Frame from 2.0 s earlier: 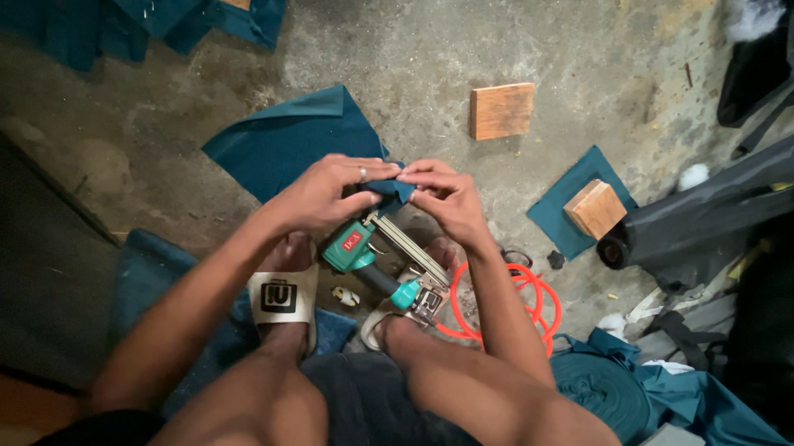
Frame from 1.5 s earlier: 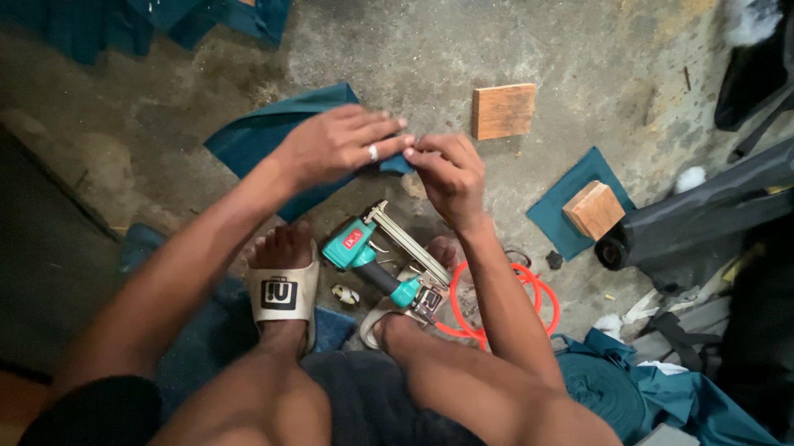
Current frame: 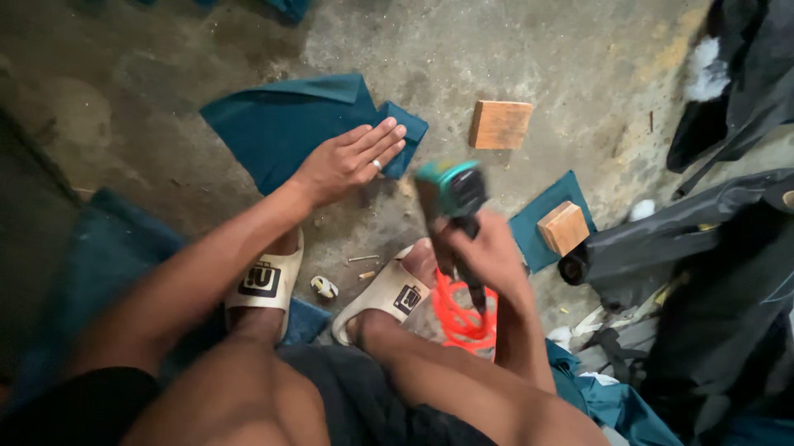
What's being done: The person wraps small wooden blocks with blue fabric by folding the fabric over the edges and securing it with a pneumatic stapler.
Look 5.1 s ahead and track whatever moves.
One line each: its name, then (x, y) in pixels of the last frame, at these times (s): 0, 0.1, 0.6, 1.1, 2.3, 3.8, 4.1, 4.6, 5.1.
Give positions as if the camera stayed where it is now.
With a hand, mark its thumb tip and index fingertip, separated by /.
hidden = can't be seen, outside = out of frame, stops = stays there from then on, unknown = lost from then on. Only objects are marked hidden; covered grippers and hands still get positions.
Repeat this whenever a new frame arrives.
green pneumatic stapler: (452, 211) (470, 180) (449, 162) (429, 152) (371, 264) (371, 264) (371, 264) (371, 264) (363, 253)
blue fabric square: (285, 124) (285, 124) (285, 124) (285, 124) (285, 124) (394, 123) (415, 112) (427, 121) (416, 131)
small wooden block: (501, 125) (501, 125) (501, 125) (501, 125) (501, 125) (493, 118) (397, 133) (405, 140) (407, 139)
left hand: (371, 160)/(399, 138) (371, 162)/(399, 138) (369, 162)/(396, 138) (372, 169)/(388, 146) (318, 59)/(303, 13) (347, 107)/(342, 73) (374, 102)/(375, 68) (386, 133)/(396, 115) (387, 173)/(396, 128)
right hand: (441, 226)/(446, 233) (455, 194)/(460, 208) (434, 171)/(439, 186) (418, 160)/(424, 171) (376, 223)/(373, 204) (457, 145)/(508, 111) (384, 174)/(414, 121) (380, 171)/(413, 124) (376, 272)/(378, 234)

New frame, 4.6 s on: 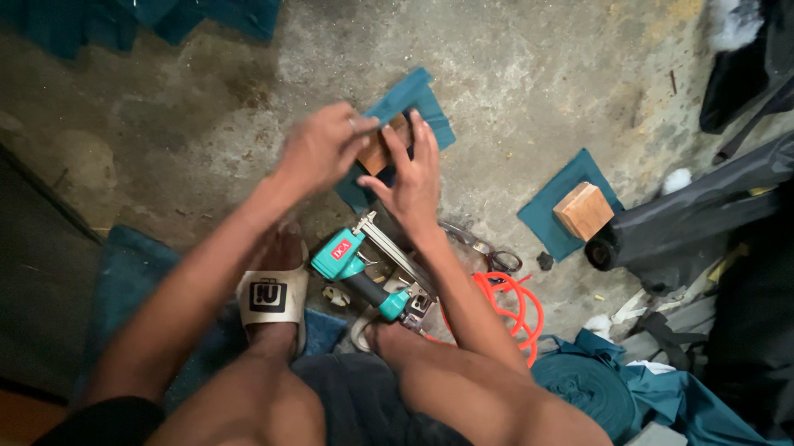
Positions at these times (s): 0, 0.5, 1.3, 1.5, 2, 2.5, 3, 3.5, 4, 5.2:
green pneumatic stapler: (365, 270) (356, 262) (432, 190) (435, 146) (413, 147) (394, 171) (353, 259) (367, 267) stops
blue fabric square: (399, 124) (390, 136) (382, 137) (377, 138) (370, 142) (363, 136) (400, 131) (383, 128) (362, 138) (394, 155)
small wooden block: (385, 145) (384, 143) (378, 146) (378, 149) (372, 158) (361, 155) (395, 139) (399, 160) (383, 161) (393, 159)
left hand: (363, 140)/(371, 121) (370, 180)/(372, 134) (347, 168)/(369, 139) (355, 174)/(368, 141) (356, 182)/(364, 142) (333, 191)/(335, 170) (389, 161)/(372, 111) (387, 171)/(381, 129) (359, 162)/(363, 129) (375, 177)/(384, 145)
right hand: (364, 179)/(388, 128) (373, 279)/(369, 242) (424, 215)/(428, 210) (432, 156)/(437, 172) (410, 154)/(418, 172) (389, 184)/(399, 197) (362, 293)/(352, 237) (426, 179)/(426, 158) (409, 174)/(409, 166) (403, 155)/(405, 145)

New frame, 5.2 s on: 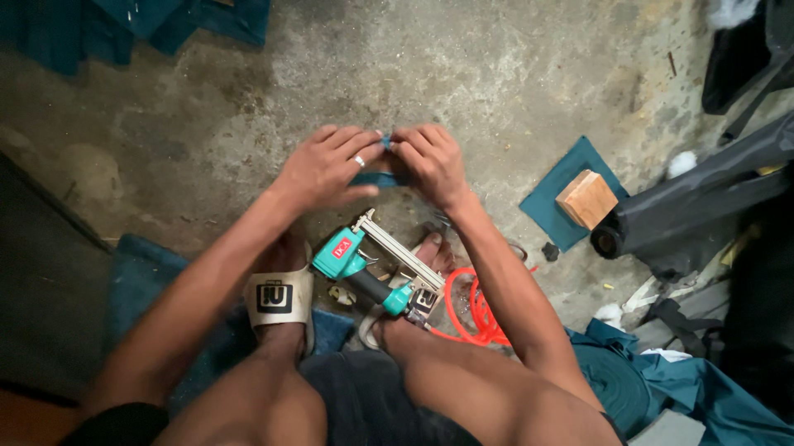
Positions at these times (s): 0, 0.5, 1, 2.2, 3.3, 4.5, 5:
green pneumatic stapler: (370, 268) (370, 268) (356, 266) (415, 163) (349, 252) (367, 260) (367, 260)
blue fabric square: (386, 159) (372, 137) (366, 131) (340, 126) (363, 133) (377, 177) (375, 176)
small wooden block: (386, 162) (385, 150) (380, 145) (373, 147) (375, 146) hidden hidden
left hand: (370, 182)/(375, 149) (350, 158)/(374, 125) (346, 150)/(367, 121) (341, 163)/(362, 133) (354, 154)/(392, 104) (355, 181)/(372, 146) (358, 168)/(393, 144)
right hand: (395, 158)/(397, 148) (390, 242)/(385, 222) (356, 314)/(362, 248) (411, 172)/(412, 191) (352, 289)/(341, 237) (402, 184)/(393, 160) (399, 173)/(391, 156)

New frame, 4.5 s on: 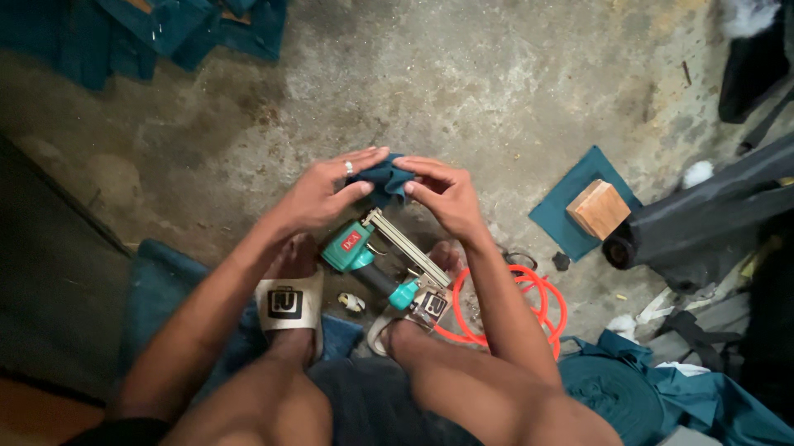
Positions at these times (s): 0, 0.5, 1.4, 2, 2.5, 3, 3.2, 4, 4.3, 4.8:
green pneumatic stapler: (377, 261) (377, 261) (377, 261) (366, 257) (437, 150) (422, 148) (409, 140) (376, 258) (369, 252) (384, 266)
blue fabric square: (385, 181) (382, 180) (381, 153) (380, 152) (379, 148) (373, 151) (370, 149) (382, 176) (381, 163) (396, 144)
left hand: (363, 185)/(380, 151) (366, 172)/(400, 148) (369, 164)/(388, 125) (366, 165)/(386, 135) (363, 165)/(380, 135) (363, 165)/(378, 138) (362, 167)/(373, 142) (379, 174)/(380, 129) (383, 165)/(369, 129) (355, 167)/(348, 144)
right hand: (409, 188)/(401, 165) (406, 177)/(398, 160) (415, 201)/(393, 178) (361, 303)/(371, 233) (436, 155)/(432, 180) (415, 149)/(413, 168) (407, 140)/(409, 165) (376, 293)/(385, 245) (380, 255)/(384, 239) (408, 164)/(413, 161)

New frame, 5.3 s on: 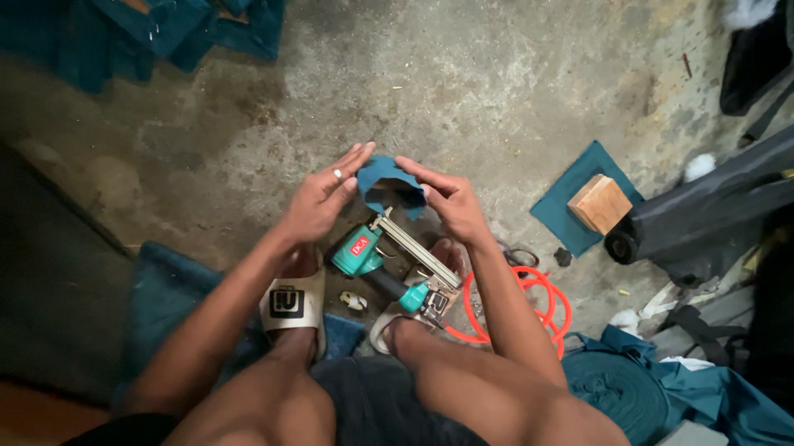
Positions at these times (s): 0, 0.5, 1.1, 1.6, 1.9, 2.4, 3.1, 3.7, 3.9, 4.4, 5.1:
green pneumatic stapler: (386, 266) (386, 266) (386, 266) (386, 266) (386, 266) (374, 263) (440, 164) (423, 152) (422, 151) (381, 259) (383, 268)
blue fabric square: (391, 185) (386, 186) (386, 168) (391, 154) (389, 144) (389, 137) (381, 133) (373, 134) (372, 134) (387, 153) hidden
left hand: (355, 181)/(369, 148) (367, 193)/(390, 162) (359, 158)/(396, 143) (374, 184)/(401, 118) (372, 177)/(395, 133) (368, 171)/(390, 143) (368, 171)/(385, 147) (365, 173)/(380, 151) (366, 176)/(378, 155) (367, 185)/(396, 126) (320, 242)/(314, 251)
right hand: (415, 192)/(402, 165) (410, 189)/(401, 170) (408, 163)/(402, 152) (414, 142)/(407, 129) (419, 175)/(402, 153) (384, 303)/(380, 250) (429, 176)/(436, 188) (412, 168)/(421, 180) (411, 167)/(419, 180) (394, 292)/(408, 226) (541, 196)/(557, 179)

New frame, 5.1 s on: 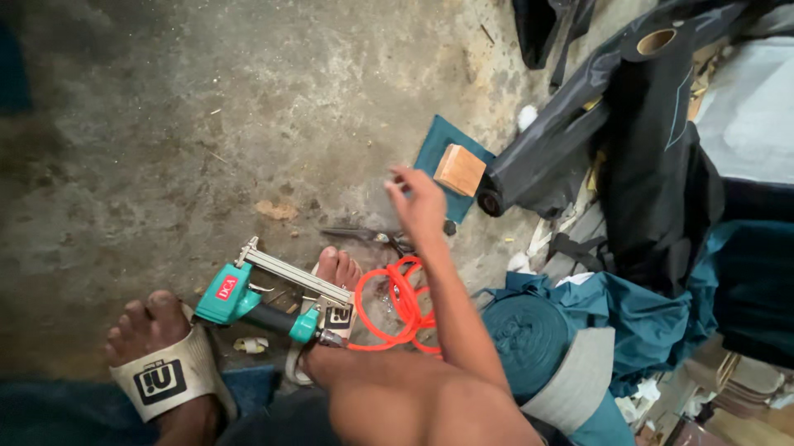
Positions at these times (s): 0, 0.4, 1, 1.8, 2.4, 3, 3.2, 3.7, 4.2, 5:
green pneumatic stapler: (267, 301) (267, 301) (267, 301) (267, 301) (267, 301) (249, 312) (251, 307) (267, 180) (218, 172) (180, 189)
blue fabric square: (443, 159) (442, 153) (160, 174) (149, 189) (143, 190) (151, 190) (148, 192) (153, 182) (141, 175) (134, 180)
small wooden block: (462, 170) (461, 170) (161, 169) (275, 111) stops
small wooden block: (445, 166) (446, 159) (168, 205) (129, 188) (113, 201) (127, 211) (126, 214) (138, 204) (134, 202) (102, 217)
left hand: (170, 309)/(164, 322) (167, 292)/(158, 299) (105, 206)/(63, 167) (29, 187)/outside (57, 165)/(44, 161) (83, 222)/(105, 198) (119, 254)/(103, 201) (107, 235)/(115, 194) (143, 242)/(111, 193) (128, 244)/(34, 202)
right hand: (383, 188)/(391, 169) (417, 169)/(419, 164) (142, 252)/(128, 234) (192, 187)/(180, 118) (168, 221)/(109, 174) (219, 301)/(190, 277) (238, 354)/(212, 298) (214, 217)/(234, 226) (156, 198)/(180, 215) (120, 224)/(148, 230)

